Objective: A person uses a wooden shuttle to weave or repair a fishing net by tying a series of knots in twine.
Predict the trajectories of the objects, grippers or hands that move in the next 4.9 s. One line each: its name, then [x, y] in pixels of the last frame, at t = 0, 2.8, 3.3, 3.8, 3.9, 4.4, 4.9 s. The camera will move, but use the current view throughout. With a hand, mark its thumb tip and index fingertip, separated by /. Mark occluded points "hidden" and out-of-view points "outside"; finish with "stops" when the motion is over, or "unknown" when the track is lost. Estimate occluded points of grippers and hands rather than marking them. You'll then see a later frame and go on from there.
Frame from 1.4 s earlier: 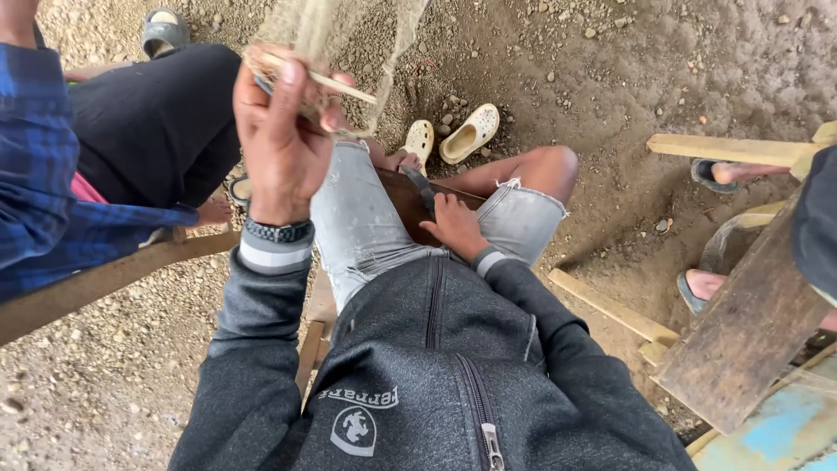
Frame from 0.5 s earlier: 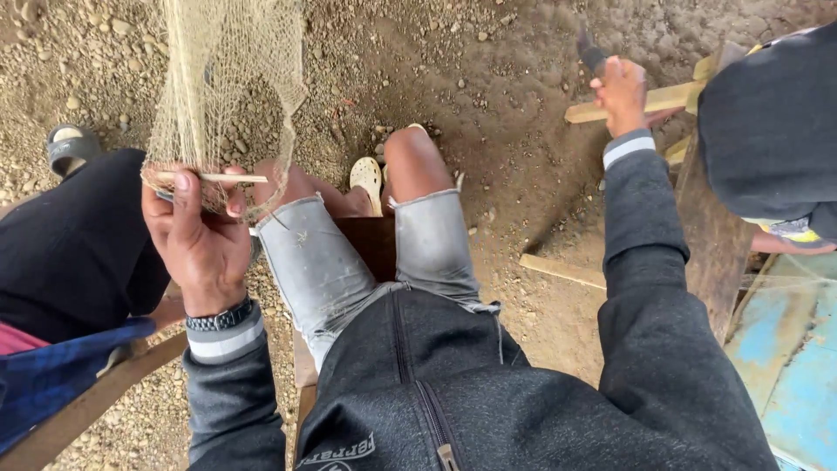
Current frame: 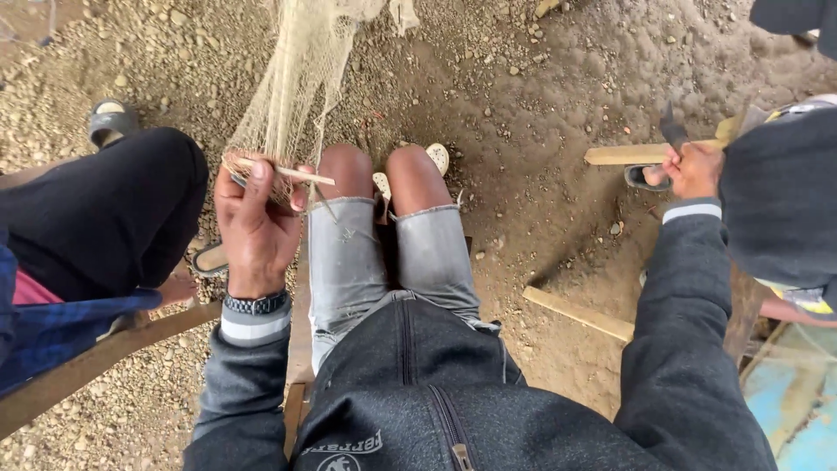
cream fishing net: [298, 81] hidden hidden hidden [351, 96] [334, 109] [355, 111]
flat wooden gauge stick: [285, 171] hidden hidden hidden hidden [366, 152] [375, 146]
right hand: [680, 146]/[680, 148] [420, 131]/[435, 140] [356, 204]/[372, 207] [385, 242]/[390, 244] [379, 208]/[383, 202] [381, 240]/[384, 245] [597, 286]/[584, 259]

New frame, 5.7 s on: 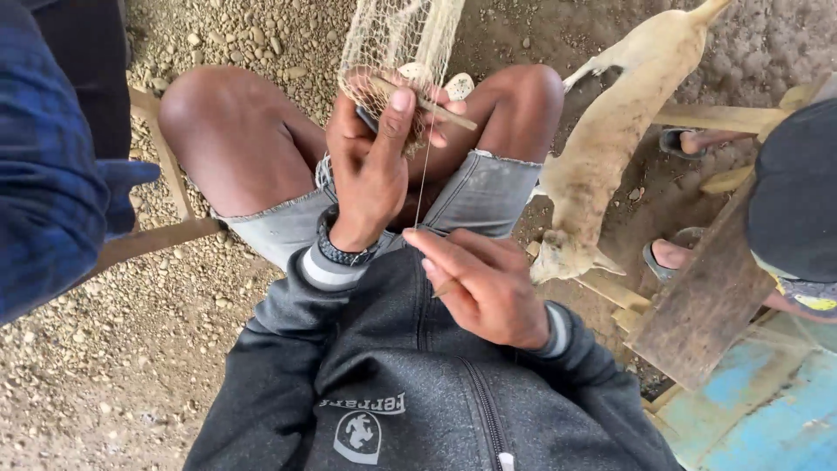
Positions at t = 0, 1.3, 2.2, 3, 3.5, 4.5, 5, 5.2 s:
cream fishing net: [399, 46] [400, 67] [400, 75] [386, 60] [378, 65] [357, 79] [362, 82] [361, 83]
flat wooden gauge stick: [426, 105] [428, 117] [427, 137] [412, 123] [405, 126] [368, 158] [372, 161] [374, 164]
pointed wooden netting shuttle: [445, 288] [495, 125] [419, 295] [574, 148] [464, 34] [395, 114] [403, 129] [401, 128]
left hand: [401, 95]/[402, 104] [409, 110]/[407, 111] [401, 121]/[404, 121] [390, 111]/[392, 115] [382, 111]/[385, 120] [345, 134]/[354, 133] [351, 139]/[360, 138] [354, 141]/[359, 146]
right hand: [427, 262]/[410, 233] [438, 115]/[454, 119] [403, 262]/[389, 241] [534, 115]/[557, 114] [445, 20]/[451, 49] [395, 116]/[392, 108] [400, 131]/[397, 124] [402, 129]/[399, 123]

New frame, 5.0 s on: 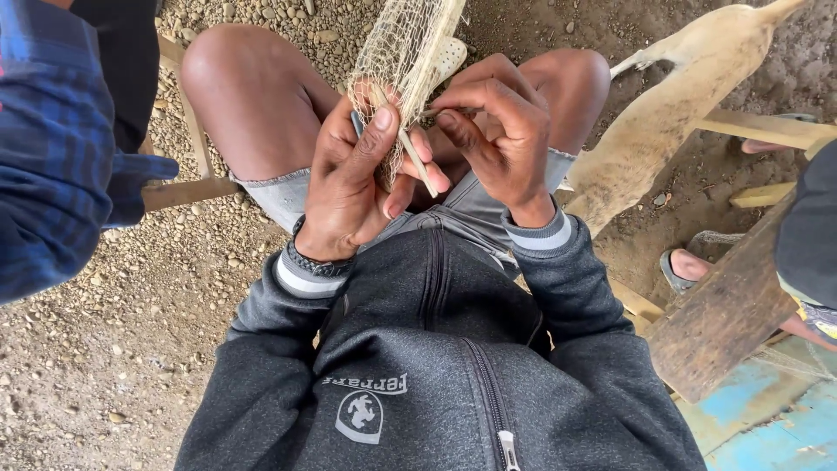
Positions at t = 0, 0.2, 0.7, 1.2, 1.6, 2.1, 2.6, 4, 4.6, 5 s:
cream fishing net: [405, 55] [405, 56] [406, 60] [401, 61] [389, 60] [391, 55] [397, 49] [414, 68] [419, 60] [416, 54]
flat wooden gauge stick: [407, 141] [409, 145] [408, 151] [404, 136] [399, 139] [403, 136] [378, 101] [426, 136] [433, 127] [423, 132]
pointed wooden netting shuttle: [442, 110] [440, 108] [502, 85] [515, 109] [487, 111] [452, 114] [418, 117] [448, 298] [460, 192] [472, 95]
left hand: [388, 116]/[397, 115] [391, 118]/[395, 124] [392, 126]/[412, 104] [386, 122]/[387, 121] [374, 127]/[375, 127] [379, 123]/[379, 123] [390, 111]/[385, 105] [426, 139]/[413, 136] [434, 131]/[419, 114] [413, 126]/[398, 112]
right hand: [440, 112]/[436, 103] [442, 109]/[438, 103] [440, 104]/[431, 98] [439, 112]/[448, 112] [486, 111]/[459, 103] [465, 105]/[463, 98] [418, 111]/[415, 101] [449, 303]/[428, 262] [558, 216]/[506, 163] [495, 92]/[507, 75]

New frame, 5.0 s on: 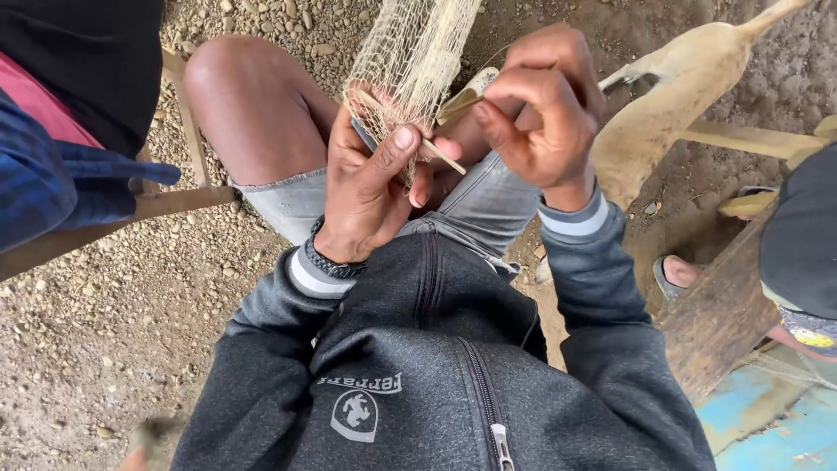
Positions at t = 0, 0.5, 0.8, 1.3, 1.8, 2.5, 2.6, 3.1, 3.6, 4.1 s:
cream fishing net: [412, 65] [428, 58] [412, 57] [425, 63] [421, 72] [421, 93] [418, 95] [411, 70] [411, 68] [427, 67]
flat wooden gauge stick: [418, 139] [435, 140] [425, 117] [433, 119] [427, 130] [406, 157] [404, 159] [426, 113] [430, 110] [440, 116]
pointed wooden netting shuttle: [464, 103] [448, 137] [576, 233] [487, 242] [455, 280] [424, 285] [425, 285] [432, 223] [434, 233] hidden
left hand: [410, 133]/[395, 120] [429, 137]/[407, 113] [426, 116]/[401, 104] [444, 121]/[417, 115] [425, 132]/[406, 121] [427, 161]/[413, 144] [426, 164]/[411, 150] [419, 94]/[413, 106] [419, 101]/[426, 107] [429, 95]/[431, 103]
right hand: [486, 101]/[498, 85] [450, 154]/[441, 117] [670, 340]/[631, 261] [474, 219]/[460, 197] [453, 255]/[439, 232] [429, 261]/[404, 238] [432, 260]/[406, 235] [435, 217]/[423, 190] [444, 229]/[429, 196] [450, 223]/[436, 194]

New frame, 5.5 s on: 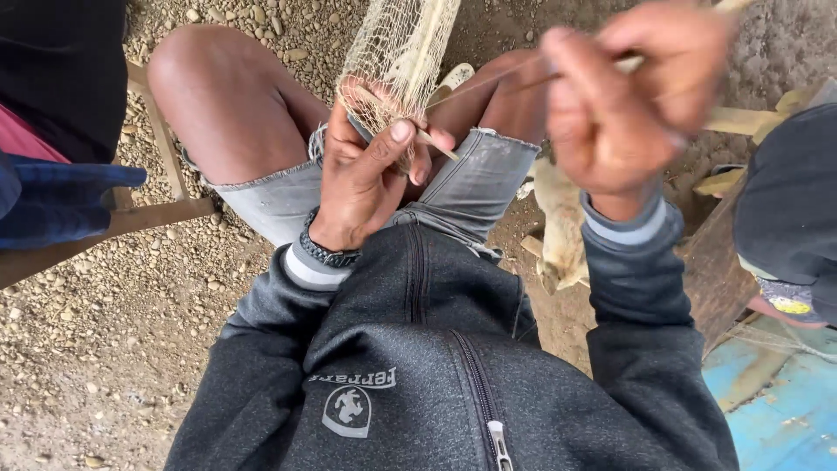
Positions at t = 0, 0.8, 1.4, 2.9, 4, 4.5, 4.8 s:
cream fishing net: [398, 59] [415, 65] [410, 60] [400, 75] [424, 69] [429, 55] [413, 50]
flat wooden gauge stick: [409, 126] [422, 144] [407, 119] [408, 148] [427, 149] [411, 106] [415, 106]
pointed wooden netting shuttle: [615, 68] hidden hidden [501, 133] hidden [419, 197] [447, 282]
left hand: [408, 132]/[383, 102] [417, 142]/[402, 109] [425, 128]/[405, 120] [400, 143]/[387, 122] [418, 140]/[417, 121] [427, 128]/[414, 95] [425, 117]/[411, 109]
right hand: [554, 86]/[540, 51] [489, 152]/[469, 96] [519, 235]/[516, 193] [467, 116]/[459, 101] [469, 210]/[448, 121] [397, 190]/[434, 197] [419, 311]/[425, 321]

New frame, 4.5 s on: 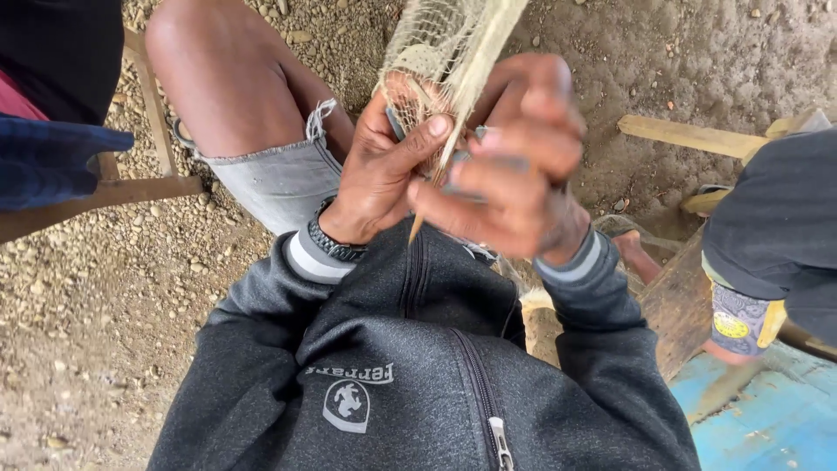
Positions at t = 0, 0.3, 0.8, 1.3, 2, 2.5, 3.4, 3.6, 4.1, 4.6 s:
cream fishing net: [447, 55] [434, 48] [419, 52] [423, 70] [416, 39] [447, 39] [400, 36] [394, 37] [409, 40] [412, 44]
flat wooden gauge stick: [425, 105] [431, 104] [428, 112] [426, 126] [443, 83] [457, 105] [417, 91] [405, 95] [413, 101] [418, 102]
pointed wooden netting shuttle: [429, 196] [452, 283] [487, 169] [412, 251] [442, 220] [475, 173] [542, 79] [531, 72] [498, 51] [495, 70]
left hand: [439, 128]/[428, 94] [440, 117]/[427, 107] [424, 122]/[403, 97] [425, 124]/[410, 118] [432, 80]/[418, 63] [453, 87]/[447, 77] [410, 81]/[416, 79] [397, 86]/[393, 72] [410, 94]/[404, 81] [414, 94]/[409, 74]
right hand: [406, 188]/[446, 198] [422, 312]/[428, 322] [472, 193]/[479, 145] [422, 236]/[406, 210] [433, 214]/[432, 173] [548, 73]/[544, 71] [500, 74]/[513, 65] [515, 65]/[475, 56] [444, 70]/[441, 75] [445, 88]/[447, 92]

